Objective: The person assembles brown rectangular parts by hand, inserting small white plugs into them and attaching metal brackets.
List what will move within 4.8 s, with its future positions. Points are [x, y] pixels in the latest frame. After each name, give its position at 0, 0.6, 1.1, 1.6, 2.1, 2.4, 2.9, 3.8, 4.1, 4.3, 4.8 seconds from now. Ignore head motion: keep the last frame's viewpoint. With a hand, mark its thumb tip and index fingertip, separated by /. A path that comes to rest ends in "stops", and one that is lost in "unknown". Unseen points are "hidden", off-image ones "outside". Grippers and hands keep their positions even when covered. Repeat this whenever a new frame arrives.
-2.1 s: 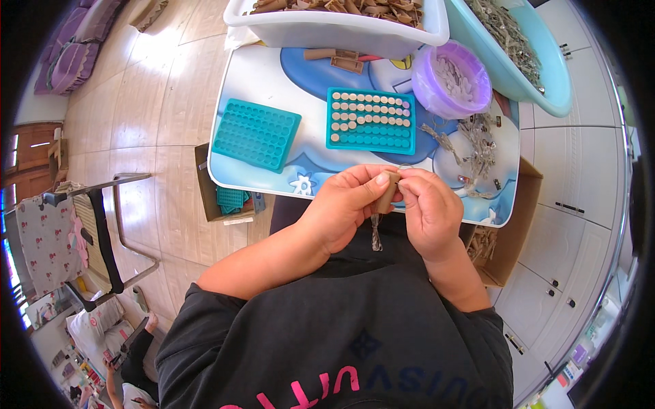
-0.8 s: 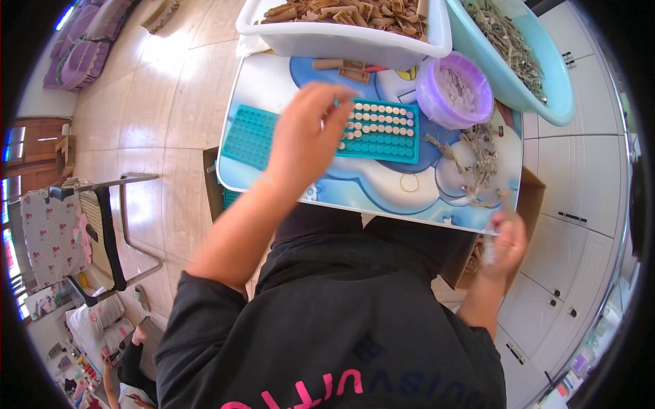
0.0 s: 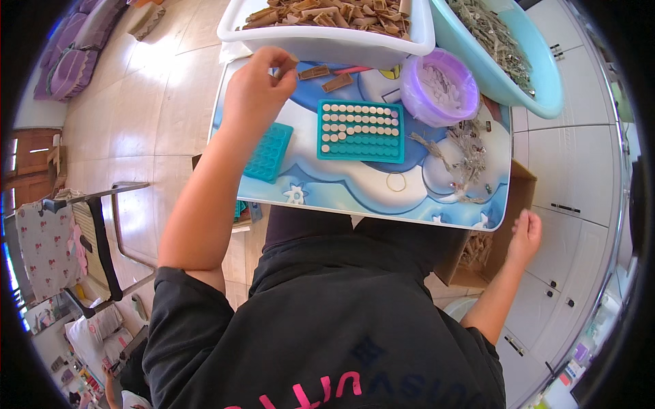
brown plastic half shell: [283, 70] [360, 208] [364, 219] [355, 216] hidden hidden hidden [352, 200] [365, 195] [371, 196] [367, 201]
bundled LED wire with metal contacts: hidden [501, 137] [388, 218] [360, 250] [368, 238] [367, 240] [369, 243] [352, 258] [355, 248] stops
left hand: [292, 74]/[289, 66] [357, 204]/[374, 184] [383, 190]/[402, 194] [374, 185]/[389, 195] [383, 209]/[387, 223] [386, 214]/[389, 226] [380, 198]/[384, 211] [350, 177]/[371, 168] [365, 181]/[377, 168] [366, 181]/[384, 172] [357, 175]/[382, 172]
right hand: [522, 212]/[521, 211] [496, 156]/[496, 156] [414, 225]/[409, 218] [379, 249]/[377, 247] [397, 206]/[401, 198] [395, 207]/[402, 201] [389, 210]/[398, 207] [383, 214]/[388, 209] [383, 199]/[386, 197] [383, 188]/[387, 184] [377, 190]/[383, 186]

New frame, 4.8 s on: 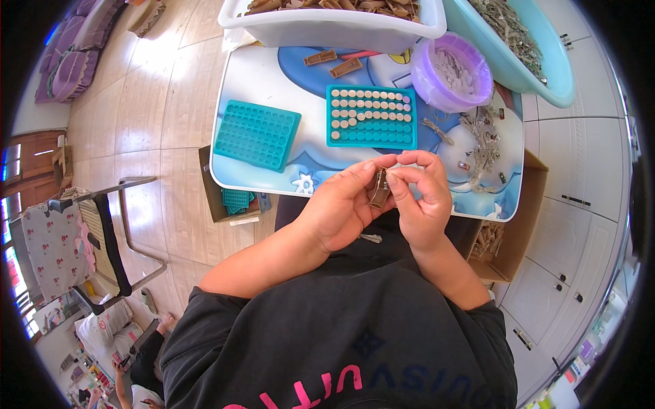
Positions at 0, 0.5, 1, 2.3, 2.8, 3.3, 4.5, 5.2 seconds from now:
brown plastic half shell: [380, 189] [381, 189] [369, 169] [368, 182] [341, 167] [341, 162] [339, 162] [336, 165]
bundled LED wire with metal contacts: [370, 237] [366, 227] [362, 210] [356, 217] [331, 214] hidden hidden [335, 203]
silver button battery: hidden hidden hidden [343, 125] [351, 116] [340, 153] [339, 153] hidden
silver button battery: hidden hidden hidden hidden hidden hidden [338, 135] [334, 154]
left hand: [369, 162]/[394, 159] [374, 170]/[390, 159] [365, 160]/[363, 144] [363, 169]/[372, 156] [333, 156]/[342, 142] [331, 151]/[339, 141] [328, 151]/[334, 141] [328, 152]/[333, 144]
right hand: [390, 177]/[396, 173] [392, 176]/[399, 170] [363, 195]/[389, 163] [380, 177]/[382, 167] [364, 125]/[361, 115] [349, 158]/[353, 150] [349, 138]/[346, 130] [341, 156]/[347, 149]

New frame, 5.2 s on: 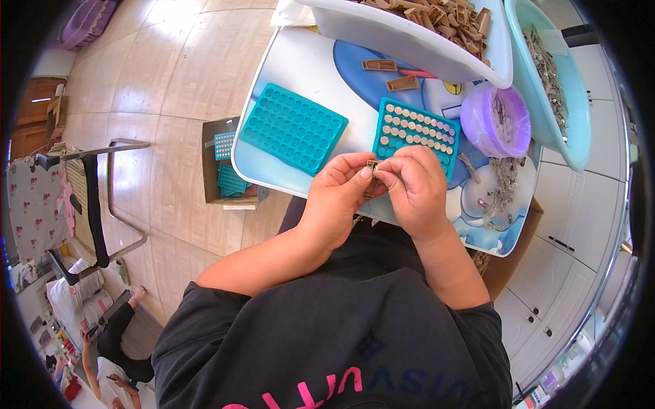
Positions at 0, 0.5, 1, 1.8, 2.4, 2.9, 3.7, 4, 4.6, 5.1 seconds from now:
brown plastic half shell: [372, 180] [368, 180] [368, 185] [397, 210] [396, 212] [410, 210] [429, 219] [419, 218] [409, 215] [412, 215]
brown plastic half shell: [402, 84] [402, 84] [408, 79] [444, 203] [407, 218] [415, 210] [436, 218] [423, 219] [412, 217] [414, 216]
left hand: [367, 166]/[372, 157] [367, 165]/[371, 160] [366, 166]/[375, 165] [403, 193]/[412, 192] [395, 184]/[419, 190] [417, 217]/[420, 185] [425, 210]/[433, 213] [420, 210]/[431, 203] [413, 196]/[424, 196] [416, 197]/[427, 195]
right hand: [381, 173]/[391, 169] [401, 153]/[403, 142] [422, 91]/[421, 81] [441, 215]/[458, 187] [399, 237]/[421, 199] [403, 233]/[426, 196] [432, 225]/[435, 203] [508, 141]/[511, 132] [498, 114]/[498, 106] [505, 107]/[503, 104]

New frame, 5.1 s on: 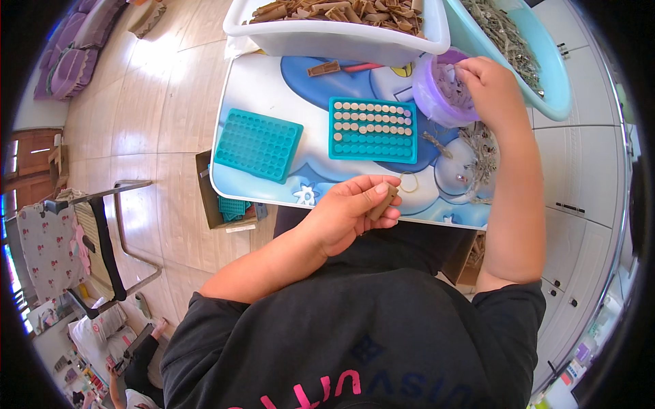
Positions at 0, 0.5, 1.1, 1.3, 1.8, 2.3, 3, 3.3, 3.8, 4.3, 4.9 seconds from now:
brown plastic half shell: [383, 202] [383, 202] [375, 201] [379, 203] [383, 205] [384, 207] [386, 205] [390, 217] hidden hidden hidden
brown plastic half shell: [385, 203] [385, 203] [377, 202] [381, 204] [385, 206] [386, 208] [388, 206] [391, 219] hidden hidden hidden
empty teal battery tray: [258, 145] [258, 145] [258, 145] [258, 145] [258, 145] [258, 145] [258, 145] [258, 145] [256, 140] [261, 95] [212, 118]
small white plastic tab: [456, 73] [463, 80] [400, 190] [394, 193] [395, 197] [394, 200] [400, 195] [402, 209] hidden hidden hidden
left hand: [382, 184]/[397, 181] [382, 183]/[397, 182] [371, 182]/[387, 177] [375, 186]/[393, 183] [381, 187]/[394, 184] [381, 188]/[394, 187] [385, 188]/[399, 187] [392, 195]/[398, 185] [283, 170]/[282, 153] [291, 116]/[284, 95] [190, 126]/[185, 120]
right hand: [459, 74]/[459, 73] [473, 83]/[471, 76] [406, 199]/[407, 191] [402, 202]/[404, 192] [400, 203]/[405, 194] [401, 202]/[407, 200] [403, 199]/[409, 198] [407, 200]/[408, 192] [556, 231]/[544, 226] [520, 235]/[514, 240] [499, 195]/[505, 183]

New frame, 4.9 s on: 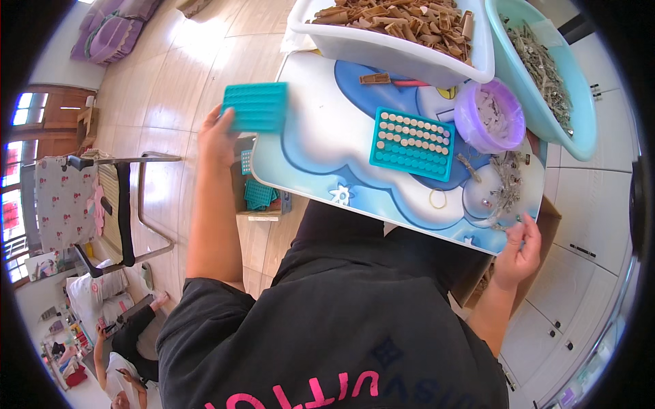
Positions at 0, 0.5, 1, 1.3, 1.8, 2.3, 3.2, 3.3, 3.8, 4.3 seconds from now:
brown plastic half shell: [375, 79] [375, 79] [375, 79] [377, 81] [361, 131] [375, 167] [394, 226] [396, 231] [394, 220] [392, 209]
bundled LED wire with metal contacts: hidden hidden hidden hidden [495, 199] [492, 200] [432, 250] [407, 265] [424, 241] [423, 242]
empty teal battery tray: [255, 107] [254, 205] hidden hidden hidden hidden hidden hidden hidden hidden
left hand: [233, 111]/[228, 104] [228, 195]/[229, 198] [319, 67]/[328, 57] [372, 89]/[373, 80] [372, 136]/[371, 124] [415, 197]/[410, 213] [422, 214]/[433, 221] [423, 213]/[438, 224] [420, 210]/[426, 212] [397, 183]/[413, 187]
right hand: [518, 224]/[525, 214] [467, 214]/[470, 206] [451, 211]/[453, 207] [463, 207]/[466, 202] [504, 194]/[505, 190] [499, 201]/[499, 194] [441, 259]/[448, 251] [421, 272]/[426, 264] [434, 237]/[442, 232] [443, 223]/[447, 221]

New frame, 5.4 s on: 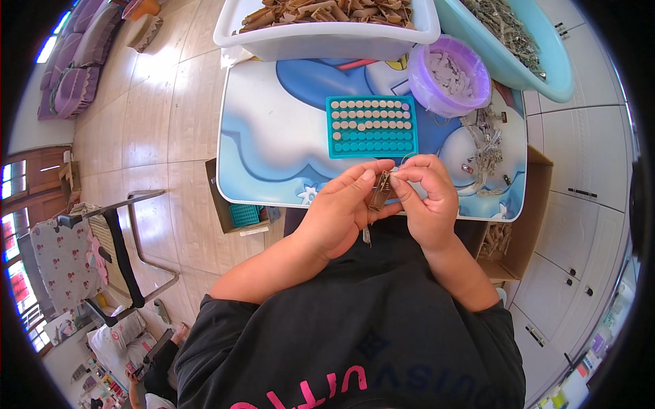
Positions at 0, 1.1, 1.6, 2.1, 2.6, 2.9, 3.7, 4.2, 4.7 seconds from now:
brown plastic half shell: [380, 191] [370, 181] [368, 180] [367, 181] [362, 184] [346, 176] [337, 158] stops
bundled LED wire with metal contacts: [366, 231] [370, 217] [373, 219] [365, 223] [350, 227] [339, 222] [340, 205] stops
silver button battery: hidden hidden hidden hidden [361, 128] [360, 123] [335, 152] [338, 147] hidden
left hand: [365, 170]/[391, 164] [363, 167]/[369, 158] [359, 165]/[365, 157] [361, 169]/[363, 160] [355, 173]/[361, 159] [335, 163]/[344, 150] [327, 149]/[336, 139] stops
right hand: [392, 180]/[400, 177] [382, 201]/[391, 189] [374, 206]/[383, 196] [370, 211]/[375, 199] [371, 194]/[369, 183] [373, 132]/[371, 121] [345, 157]/[346, 149] [354, 140]/[350, 132] [344, 150]/[346, 144]

